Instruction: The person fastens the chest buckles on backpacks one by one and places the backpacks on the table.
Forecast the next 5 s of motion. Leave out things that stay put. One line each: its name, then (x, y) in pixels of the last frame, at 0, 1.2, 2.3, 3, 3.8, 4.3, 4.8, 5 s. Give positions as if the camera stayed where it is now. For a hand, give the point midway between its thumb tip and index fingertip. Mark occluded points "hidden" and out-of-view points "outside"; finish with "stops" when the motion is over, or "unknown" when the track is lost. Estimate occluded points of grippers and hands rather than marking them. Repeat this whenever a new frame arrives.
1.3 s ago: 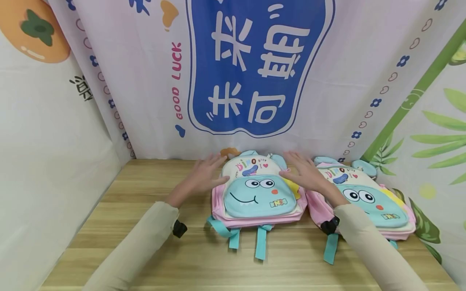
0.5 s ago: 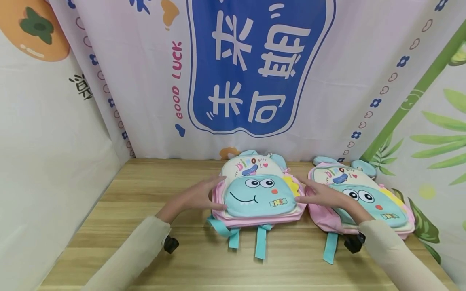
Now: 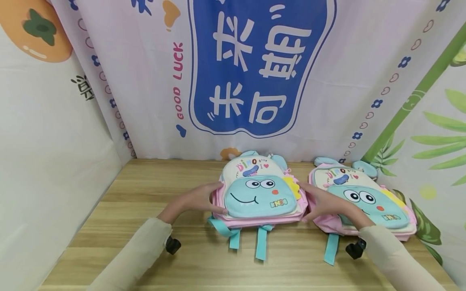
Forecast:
pink and teal dinosaur backpack: (259, 192) (257, 187) (258, 180) (252, 180) (247, 181) (237, 178) (227, 177) (224, 178)
left hand: (220, 196) (219, 199) (235, 207) (224, 163) (224, 153) (211, 154) (198, 159) (196, 160)
right hand: (292, 199) (284, 173) (248, 147) (230, 150) (225, 155) (237, 165) (250, 183) (251, 191)

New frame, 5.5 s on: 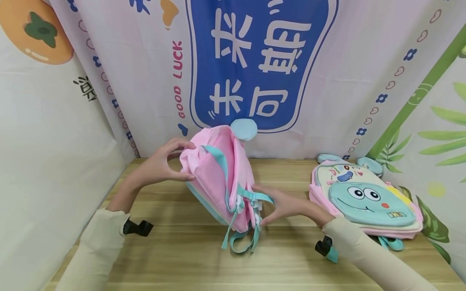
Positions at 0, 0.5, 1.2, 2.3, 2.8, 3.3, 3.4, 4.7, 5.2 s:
pink and teal dinosaur backpack: (221, 178) (220, 182) (221, 188) (230, 198) (230, 192) stops
left hand: (188, 163) (183, 170) (181, 186) (190, 210) (192, 204) (191, 201) (191, 201) (236, 195) (242, 199)
right hand: (249, 203) (251, 208) (254, 210) (257, 215) (255, 206) stops

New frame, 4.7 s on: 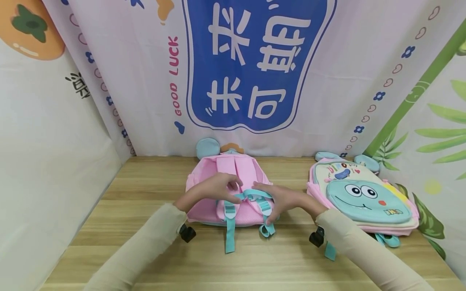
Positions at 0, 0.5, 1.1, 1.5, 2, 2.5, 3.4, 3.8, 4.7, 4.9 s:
left hand: (234, 194) (240, 198) (241, 199) (241, 198) (235, 194) (228, 192) (223, 193) stops
right hand: (252, 203) (252, 203) (252, 204) (253, 201) (249, 196) (249, 194) (233, 195) (234, 199) (238, 192) (240, 189)

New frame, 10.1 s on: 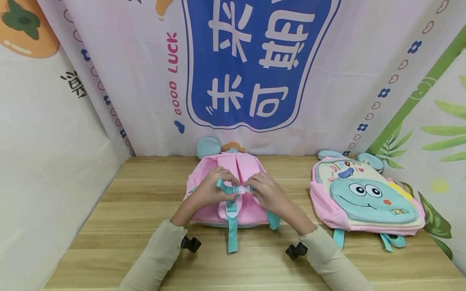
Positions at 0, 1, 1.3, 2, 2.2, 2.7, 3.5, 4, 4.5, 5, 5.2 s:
left hand: (231, 191) (232, 191) (232, 191) (232, 191) (232, 191) (230, 194) (226, 199) (227, 201) (226, 195) (225, 183) (229, 181)
right hand: (240, 188) (240, 189) (240, 189) (239, 190) (239, 189) (237, 193) (236, 199) (235, 201) (236, 199) (243, 190) (253, 183)

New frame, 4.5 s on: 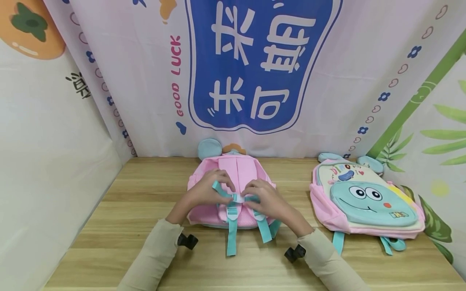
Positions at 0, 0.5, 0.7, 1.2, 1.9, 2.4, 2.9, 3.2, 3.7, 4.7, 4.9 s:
pink and teal dinosaur backpack: (366, 199) (366, 199) (366, 199) (366, 199) (366, 199) (366, 199) (367, 199) (364, 198) (352, 196) (347, 194) (349, 191)
left hand: (227, 196) (226, 183) (230, 182) (261, 180) (320, 197) (338, 207) (334, 212) (333, 212) (323, 211) (318, 211) (317, 210)
right hand: (237, 200) (243, 191) (253, 184) (299, 173) (372, 186) (392, 200) (394, 207) (392, 207) (383, 205) (381, 201) (382, 192)

